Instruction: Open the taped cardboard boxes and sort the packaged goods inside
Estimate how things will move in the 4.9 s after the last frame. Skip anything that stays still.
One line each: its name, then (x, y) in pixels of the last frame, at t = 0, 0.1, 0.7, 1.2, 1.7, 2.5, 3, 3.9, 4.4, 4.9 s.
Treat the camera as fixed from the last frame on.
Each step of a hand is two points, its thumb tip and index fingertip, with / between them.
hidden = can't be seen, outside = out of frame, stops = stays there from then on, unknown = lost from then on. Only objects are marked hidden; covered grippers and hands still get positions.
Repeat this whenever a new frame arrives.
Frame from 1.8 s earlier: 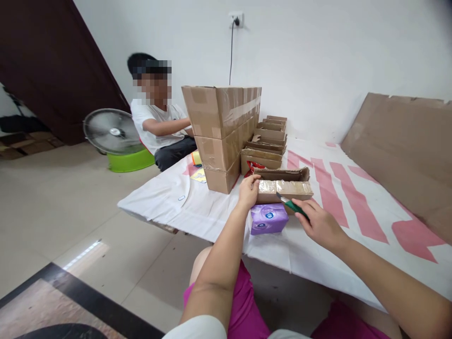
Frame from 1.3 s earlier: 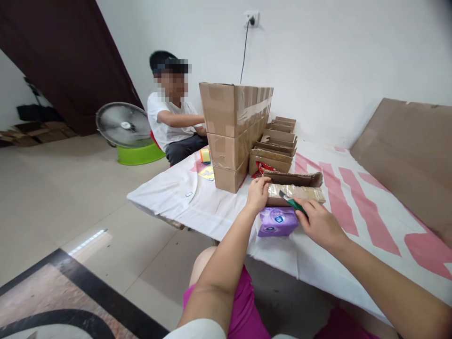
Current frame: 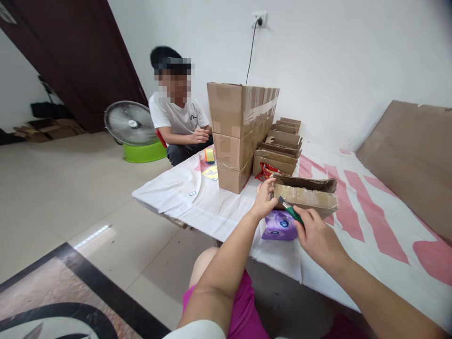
green utility knife: (293, 213) (292, 212) (289, 210) (301, 198) (301, 213) (307, 214) (324, 210) stops
left hand: (276, 198)/(276, 180) (276, 198)/(277, 180) (278, 198)/(276, 181) (280, 201)/(280, 184) (283, 199)/(284, 185) (286, 199)/(287, 190) (286, 198)/(289, 197) stops
right hand: (296, 218)/(293, 206) (296, 220)/(294, 206) (294, 220)/(293, 206) (300, 206)/(303, 196) (303, 222)/(303, 210) (308, 218)/(306, 207) (324, 217)/(322, 206) stops

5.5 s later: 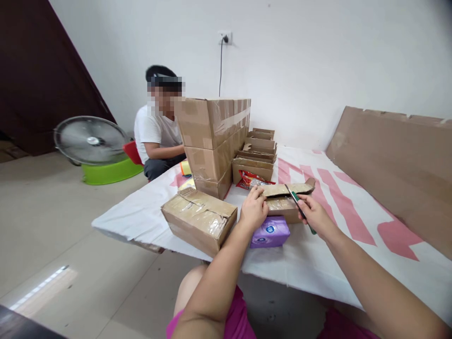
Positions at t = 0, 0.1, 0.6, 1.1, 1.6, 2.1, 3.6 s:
green utility knife: (300, 207) (302, 206) (325, 240) (334, 250) stops
right hand: (297, 200)/(294, 197) (300, 199)/(297, 195) (325, 239)/(325, 233) (283, 190)/(285, 192) (295, 185)/(295, 187) (337, 195)/(337, 196) (431, 317)/(432, 326)

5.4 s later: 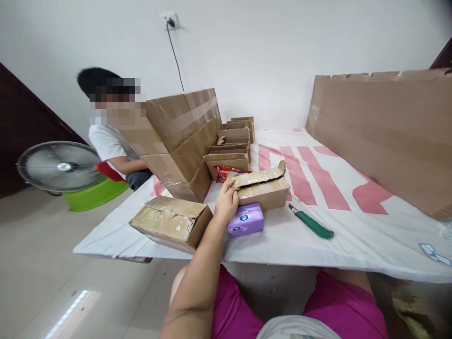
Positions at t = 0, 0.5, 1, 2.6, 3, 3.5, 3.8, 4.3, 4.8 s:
green utility knife: (311, 223) (311, 223) (311, 223) (311, 223) (311, 223) (311, 223) (311, 223) (311, 223) (322, 210)
small cardboard box with torn flap: (261, 189) (261, 190) (260, 190) (226, 182) (223, 178) (225, 167) stops
purple tissue pack: (246, 219) (246, 219) (246, 219) (234, 203) (229, 196) (230, 185) stops
small taped cardboard box: (171, 223) (171, 223) (171, 223) (171, 223) (171, 223) (171, 223) (171, 223) (189, 223) (281, 223)
left hand: (235, 192)/(241, 189) (235, 192)/(240, 184) (239, 192)/(234, 181) (254, 212)/(253, 211) (239, 200)/(240, 201) (247, 210)/(244, 197) (233, 213)/(236, 198) (143, 211)/(156, 208) (237, 212)/(241, 201)

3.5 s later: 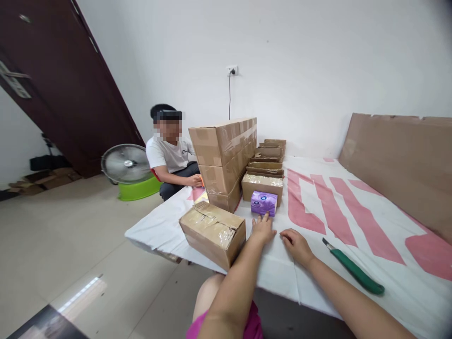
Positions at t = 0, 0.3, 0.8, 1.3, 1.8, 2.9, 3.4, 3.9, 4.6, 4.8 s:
green utility knife: (353, 269) (353, 269) (353, 269) (368, 255) (385, 238) (391, 256) hidden hidden hidden hidden
small taped cardboard box: (213, 234) (213, 234) (219, 233) (314, 257) (327, 262) (325, 263) (327, 264) (331, 266) (331, 267) (326, 270)
left hand: (277, 233)/(274, 219) (277, 231)/(279, 218) (190, 212)/(199, 211) (275, 232)/(277, 222) (297, 232)/(297, 240) (298, 240)/(302, 237) (293, 251)/(297, 247) (294, 273)/(294, 215) (288, 267)/(292, 214) (291, 259)/(293, 229)
right hand: (284, 238)/(279, 236) (284, 238)/(281, 239) (283, 240)/(279, 240) (360, 272)/(354, 261) (396, 249)/(388, 241) (385, 251)/(389, 257) unknown

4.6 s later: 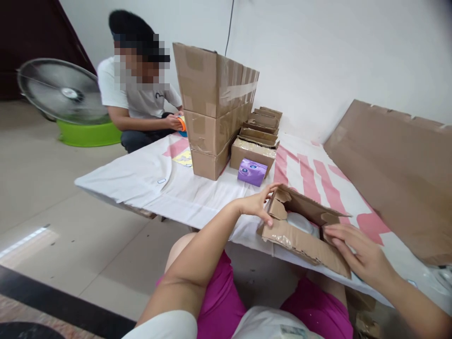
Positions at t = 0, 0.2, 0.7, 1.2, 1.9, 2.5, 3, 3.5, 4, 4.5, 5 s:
left hand: (274, 228)/(283, 183) (277, 222)/(281, 197) (276, 223)/(280, 200) (265, 236)/(285, 191) (284, 213)/(289, 202) (286, 217)/(290, 203) (284, 217)/(289, 203) (284, 217)/(289, 204) (286, 214)/(288, 201) (289, 216)/(290, 204) (288, 219)/(290, 205)
right hand: (336, 243)/(326, 235) (323, 245)/(315, 242) (324, 246)/(314, 241) (327, 260)/(320, 237) (329, 224)/(326, 215) (317, 215)/(316, 220) (313, 209)/(314, 213) (311, 204)/(312, 208) (318, 202)/(318, 205) (321, 199)/(321, 203) (398, 233)/(399, 239)

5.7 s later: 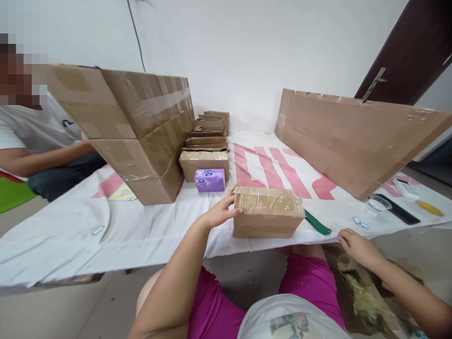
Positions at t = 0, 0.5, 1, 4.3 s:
left hand: (246, 210)/(249, 199) (246, 211)/(249, 199) (246, 212)/(249, 201) (230, 223)/(218, 170)
right hand: (340, 235)/(340, 241) (339, 237)/(336, 237) (339, 234)/(339, 231) (266, 192)/(266, 167)

